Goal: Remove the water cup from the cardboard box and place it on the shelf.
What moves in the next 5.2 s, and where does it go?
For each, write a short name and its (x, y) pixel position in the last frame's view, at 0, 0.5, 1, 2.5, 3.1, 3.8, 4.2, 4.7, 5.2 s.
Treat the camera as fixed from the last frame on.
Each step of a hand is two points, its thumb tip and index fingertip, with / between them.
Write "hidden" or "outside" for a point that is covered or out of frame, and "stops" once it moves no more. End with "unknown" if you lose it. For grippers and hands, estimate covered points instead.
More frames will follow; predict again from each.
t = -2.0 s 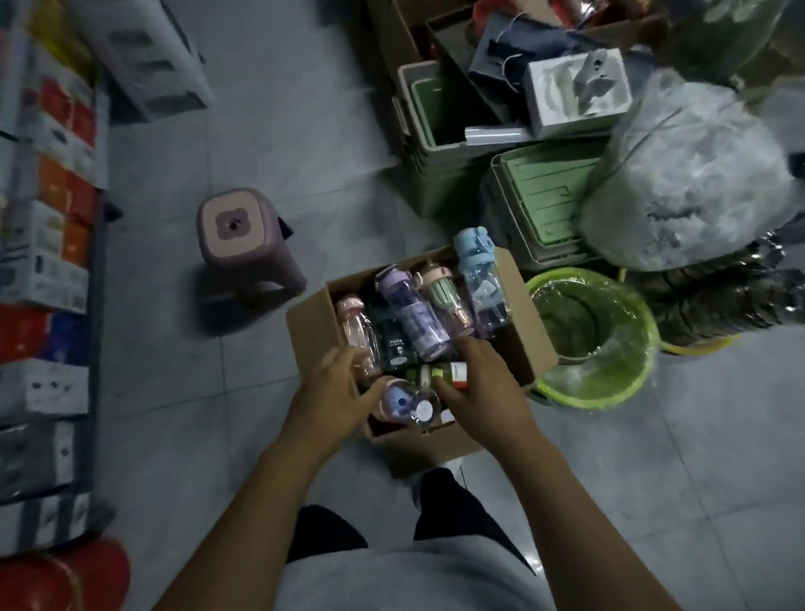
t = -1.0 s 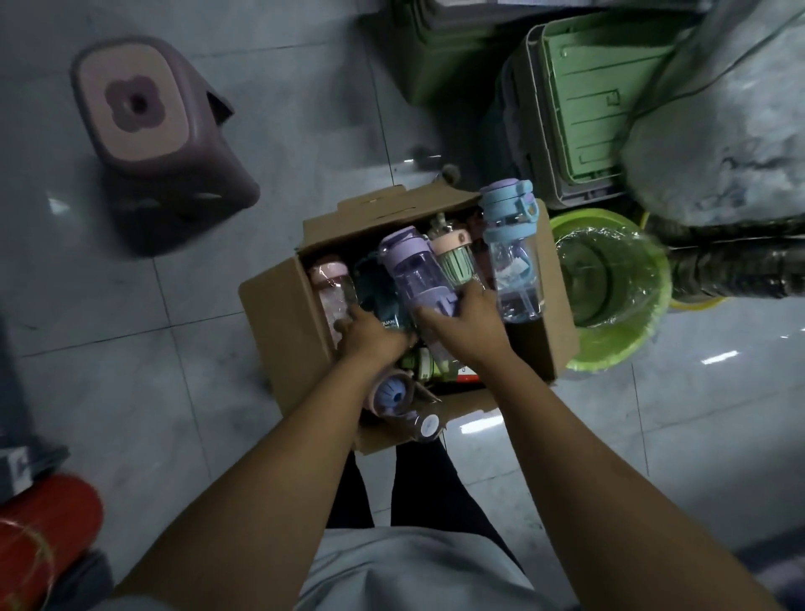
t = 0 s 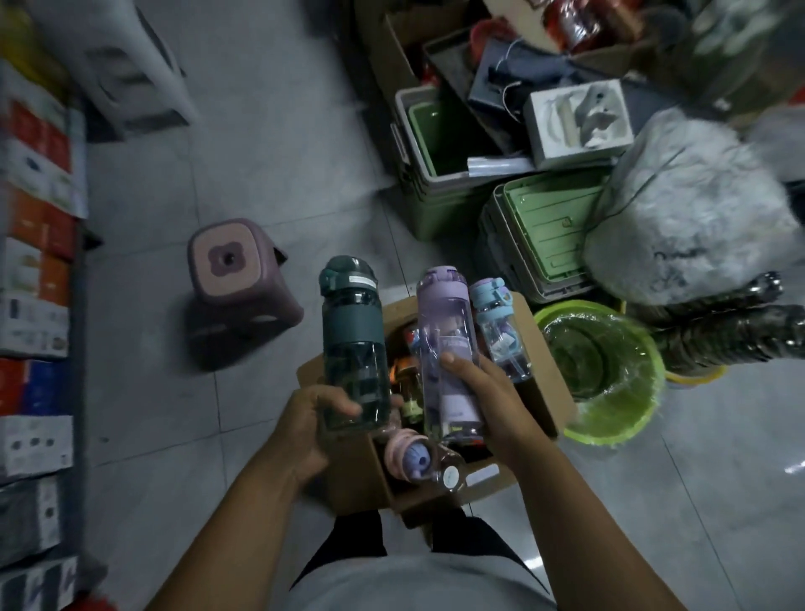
dark green water bottle: (353, 346) (313, 433) outside hidden hidden hidden hidden hidden hidden
purple water bottle: (449, 355) (398, 357) outside hidden hidden hidden hidden hidden hidden
left hand: (366, 424)/(389, 380) (350, 495)/(341, 432) unknown
right hand: (443, 360)/(436, 356) (412, 408)/(396, 392) unknown

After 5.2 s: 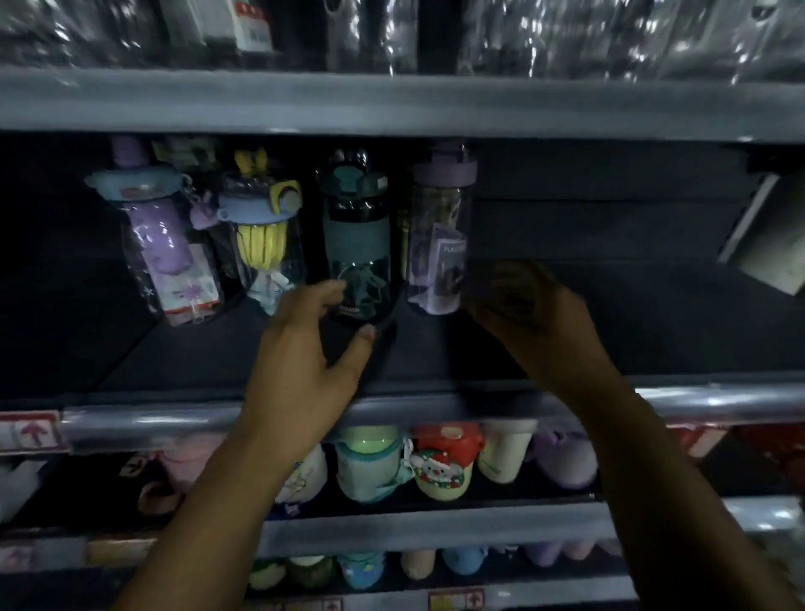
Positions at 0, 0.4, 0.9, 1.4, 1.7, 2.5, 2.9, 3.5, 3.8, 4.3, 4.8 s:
left hand: (370, 333)/(346, 286) (584, 494)/(572, 431) outside unknown
right hand: (474, 313)/(486, 285) (626, 456)/(634, 405) outside unknown

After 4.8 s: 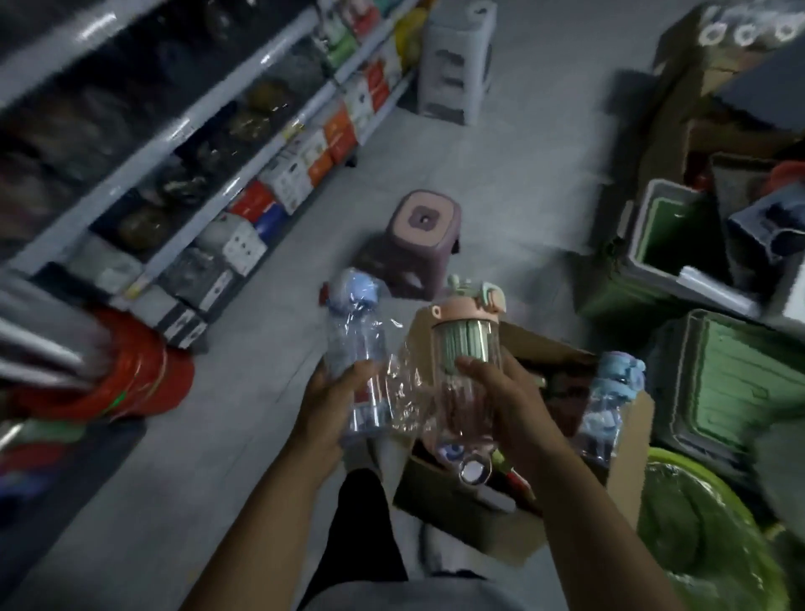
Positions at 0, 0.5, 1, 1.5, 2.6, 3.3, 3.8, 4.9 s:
blue-lidded bottle in plastic wrap: (358, 353) outside outside hidden hidden hidden hidden hidden
peach-lidded cup with green infuser: (465, 369) outside outside hidden hidden hidden hidden hidden
left hand: (386, 372)/(375, 351) outside outside unknown
right hand: (460, 363)/(458, 339) outside outside unknown

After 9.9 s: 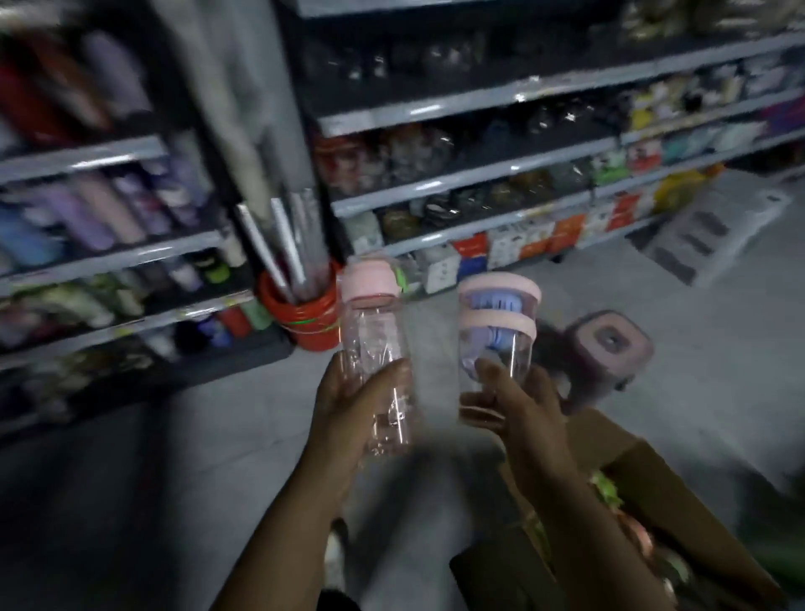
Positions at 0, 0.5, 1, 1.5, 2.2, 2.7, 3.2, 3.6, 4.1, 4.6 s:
slim clear bottle with pink cap: (376, 357) outside outside outside outside outside outside outside outside outside
wide pink-rimmed cup with blue infuser: (496, 349) (37, 301) outside outside outside outside outside outside outside outside
left hand: (400, 369)/(391, 355) outside outside outside outside outside outside outside outside outside
right hand: (479, 364)/(492, 357) outside/(41, 301) outside outside outside outside outside outside outside outside

